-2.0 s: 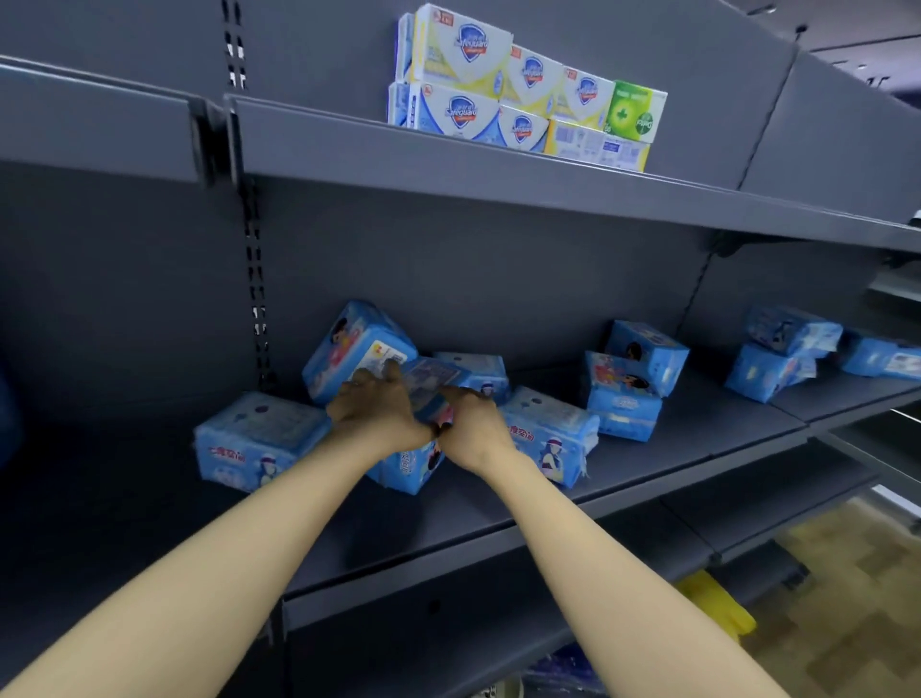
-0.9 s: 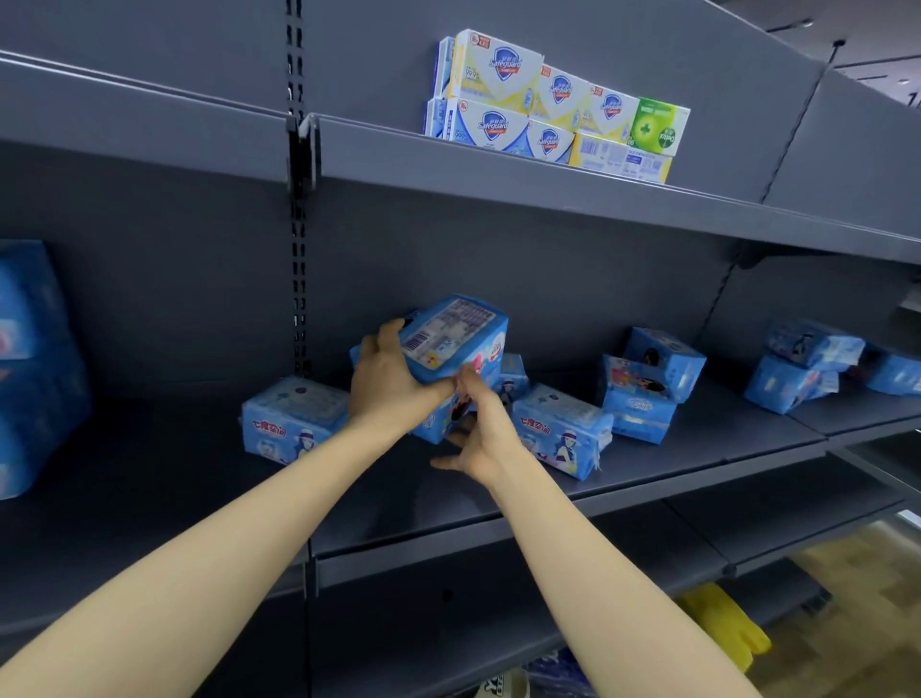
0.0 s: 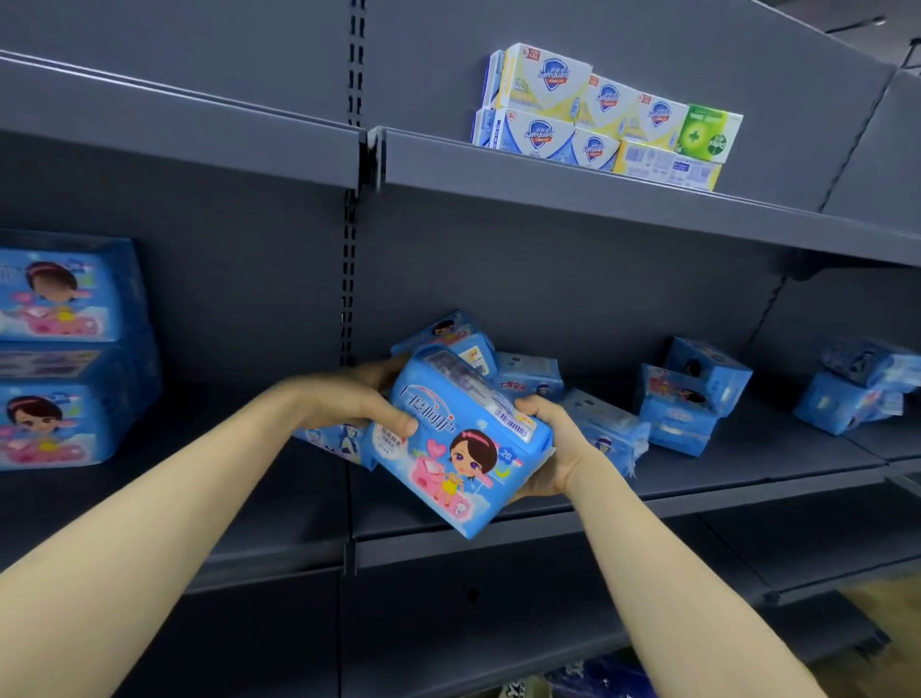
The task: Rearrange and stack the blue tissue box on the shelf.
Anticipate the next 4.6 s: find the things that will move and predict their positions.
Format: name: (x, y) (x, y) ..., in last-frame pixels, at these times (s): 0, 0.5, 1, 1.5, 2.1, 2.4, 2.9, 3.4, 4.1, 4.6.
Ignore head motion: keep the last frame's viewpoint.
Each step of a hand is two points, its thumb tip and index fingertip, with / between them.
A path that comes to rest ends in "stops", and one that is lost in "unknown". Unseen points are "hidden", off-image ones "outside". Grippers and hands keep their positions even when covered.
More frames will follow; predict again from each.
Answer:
blue tissue pack with cartoon girl: (460, 443) (422, 381) (377, 371) (253, 351) (163, 342) (168, 346) (204, 348) (211, 389) (214, 379) (213, 366)
left hand: (420, 451)/(439, 382) (406, 379)/(396, 322) (352, 384)/(343, 325) (246, 372)/(207, 308) (145, 356)/(125, 278) (155, 354)/(138, 270) (186, 354)/(180, 284) (194, 380)/(204, 330) (190, 377)/(207, 332) (191, 379)/(213, 325)
right hand: (507, 410)/(487, 436) (479, 356)/(486, 338) (391, 378)/(410, 320) (244, 359)/(277, 288) (130, 353)/(193, 282) (147, 352)/(193, 286) (200, 356)/(228, 298) (226, 380)/(233, 335) (226, 377)/(226, 337) (232, 367)/(229, 327)

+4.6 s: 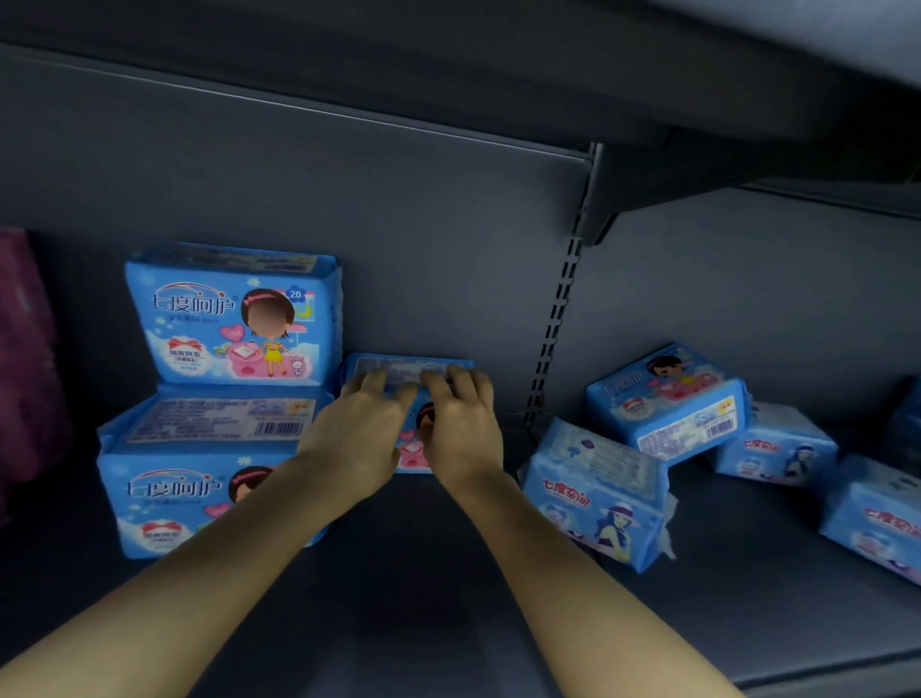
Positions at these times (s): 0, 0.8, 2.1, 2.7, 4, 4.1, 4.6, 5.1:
blue tissue pack with cartoon girl: (669, 403) (669, 403) (665, 401) (642, 404) (699, 409) (715, 411) (698, 428) (675, 432)
left hand: (400, 434)/(422, 364) (443, 447)/(434, 365) (704, 459)/(680, 399) (656, 439)/(624, 405) (763, 461)/(770, 345) (781, 461)/(812, 339) (787, 420)/(733, 328) (748, 427)/(691, 368)
right hand: (433, 415)/(426, 364) (465, 435)/(466, 370) (752, 466)/(745, 412) (724, 443)/(738, 391) (778, 460)/(777, 438) (796, 458)/(792, 438) (847, 418)/(841, 419) (776, 465)/(787, 374)

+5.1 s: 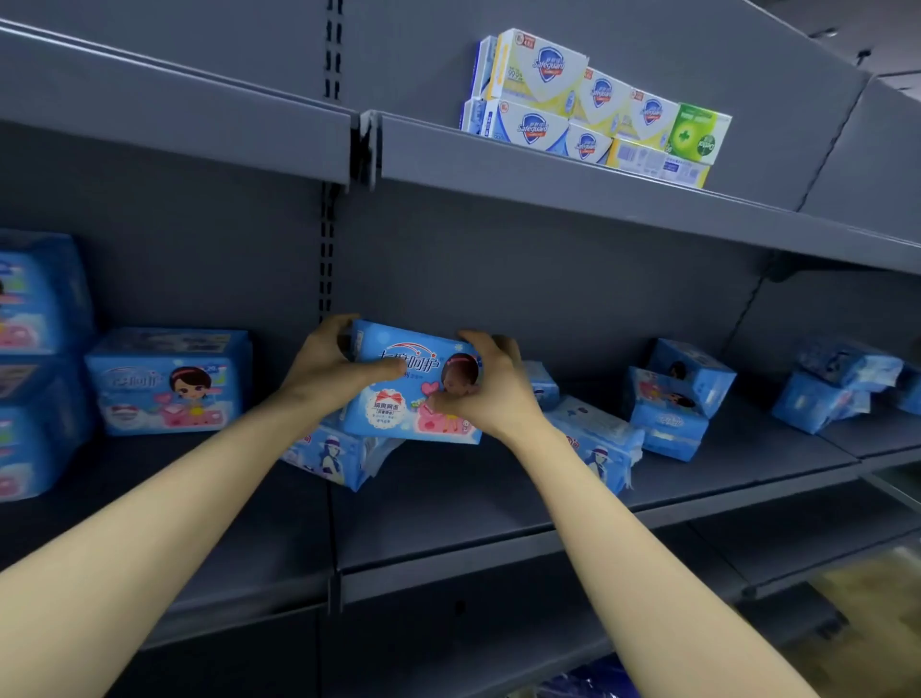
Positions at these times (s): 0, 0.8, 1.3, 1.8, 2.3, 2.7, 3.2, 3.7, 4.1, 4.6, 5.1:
blue tissue pack with cartoon girl: (413, 383) (296, 385) (124, 416) (16, 460) (88, 340) (121, 301) (135, 308) (141, 301) (147, 298) (139, 298) (115, 301)
left hand: (405, 367)/(377, 325) (291, 374)/(250, 293) (112, 427)/(86, 308) (17, 459)/(39, 352) (85, 347)/(82, 260) (115, 305)/(102, 231) (123, 304)/(115, 242) (92, 325)/(128, 243) (100, 320)/(131, 240) (103, 314)/(131, 233) (108, 418)/(141, 329)
right hand: (429, 394)/(455, 328) (316, 404)/(353, 322) (154, 447)/(222, 341) (66, 484)/(146, 373) (125, 368)/(174, 278) (154, 325)/(185, 248) (183, 316)/(189, 255) (176, 325)/(182, 250) (185, 320)/(184, 250) (172, 318)/(179, 243) (179, 429)/(200, 349)

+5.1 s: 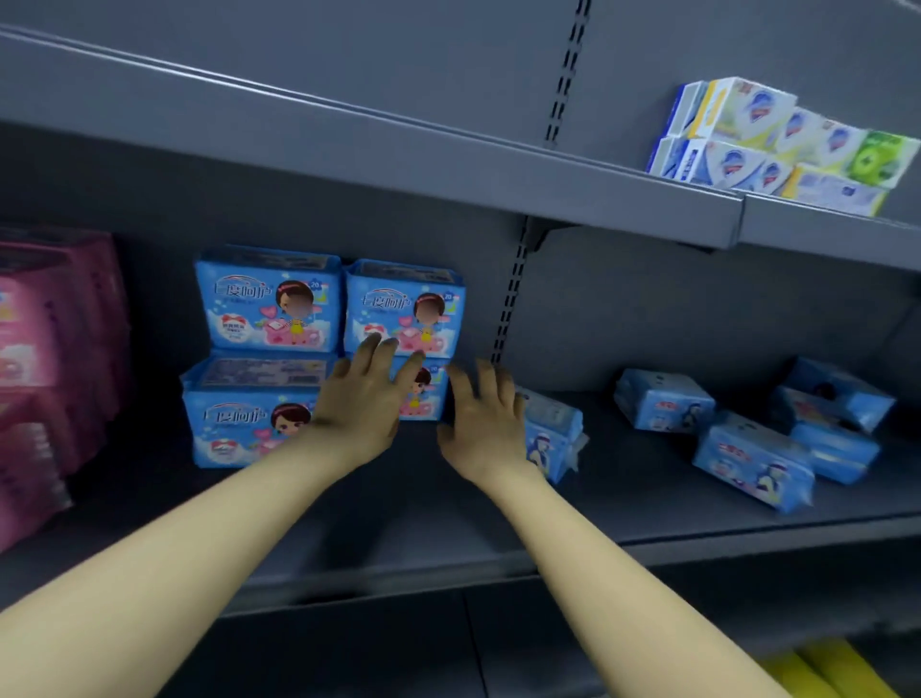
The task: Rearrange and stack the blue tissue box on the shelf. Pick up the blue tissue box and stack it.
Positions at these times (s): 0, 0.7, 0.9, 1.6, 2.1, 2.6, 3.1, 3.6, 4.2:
blue tissue pack with cartoon girl: (826, 435) (826, 435) (826, 435) (826, 435) (826, 435) (826, 435) (826, 434) (817, 433) (803, 424)
left hand: (394, 407)/(418, 338) (549, 561)/(579, 496) (619, 582)/(651, 521) outside outside (883, 480)/(901, 441) (851, 441)/(851, 402) (865, 452)/(814, 397) (870, 428)/(788, 377)
right hand: (443, 420)/(454, 355) (609, 593)/(631, 523) (695, 626)/(717, 554) outside outside (908, 508)/outside (871, 465)/(881, 433) (870, 452)/(855, 445) (888, 474)/(841, 442)

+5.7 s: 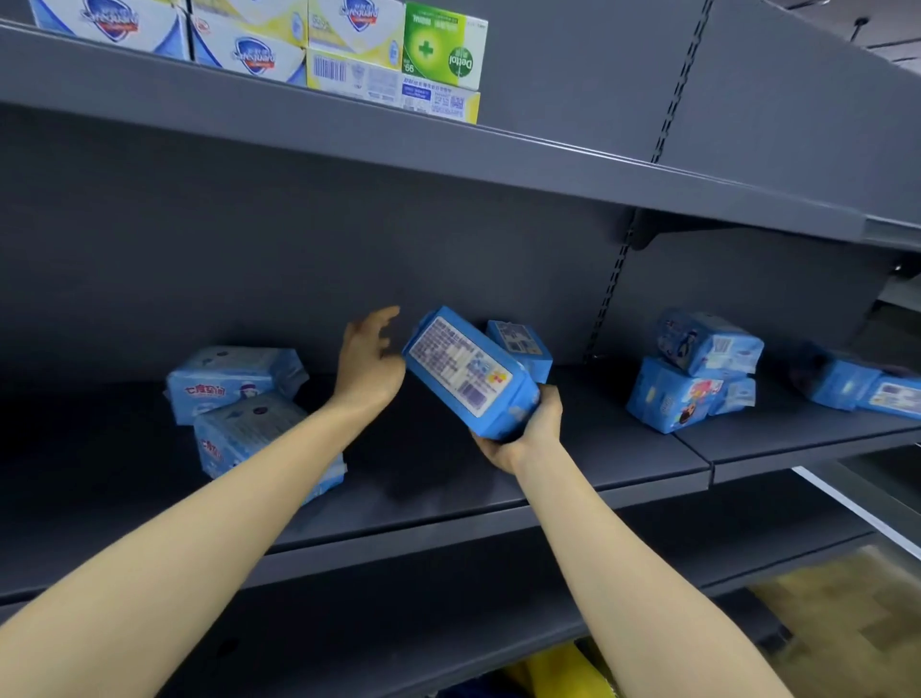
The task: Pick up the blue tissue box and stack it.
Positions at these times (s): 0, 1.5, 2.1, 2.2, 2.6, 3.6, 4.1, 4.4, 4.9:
blue tissue pack with cartoon girl: (469, 373) (422, 377) (394, 377) (390, 376) (352, 386) outside hidden hidden hidden
left hand: (387, 356)/(395, 301) (418, 377)/(379, 315) (385, 378)/(357, 309) (382, 380)/(356, 311) (324, 437)/(268, 357) outside unknown
right hand: (528, 376)/(497, 377) (437, 378)/(477, 350) (389, 389)/(421, 338) (384, 388)/(419, 337) (329, 429)/(373, 363) outside unknown

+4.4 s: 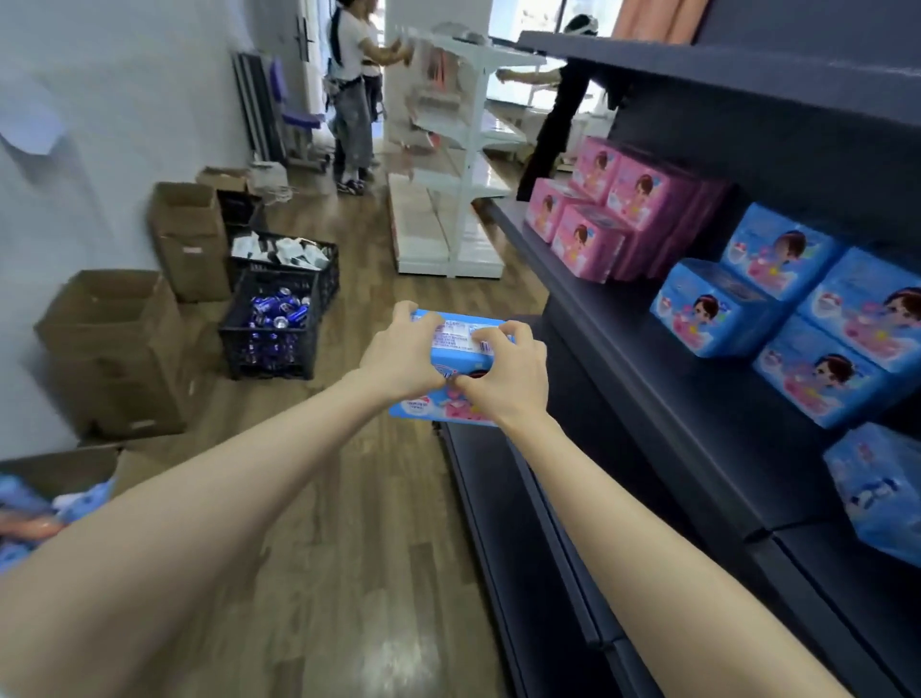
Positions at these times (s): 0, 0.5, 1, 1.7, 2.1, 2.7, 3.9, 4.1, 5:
blue tissue pack with cartoon girl: (455, 367) (379, 306) (424, 238) (622, 262) (715, 323) (774, 323) (780, 361) stops
left hand: (448, 373)/(437, 320) (370, 310)/(365, 269) (415, 240)/(419, 205) (616, 257)/(637, 221) (706, 315)/(739, 282) (760, 305)/(807, 275) (770, 335)/(822, 317) (774, 336)/(816, 321) (759, 329)/(798, 324)
right hand: (455, 371)/(474, 334) (377, 307)/(396, 278) (424, 244)/(446, 215) (626, 257)/(662, 235) (716, 317)/(768, 295) (797, 327)/(845, 304) (808, 383)/(846, 365) (812, 386)/(850, 368) (805, 373)/(845, 358)

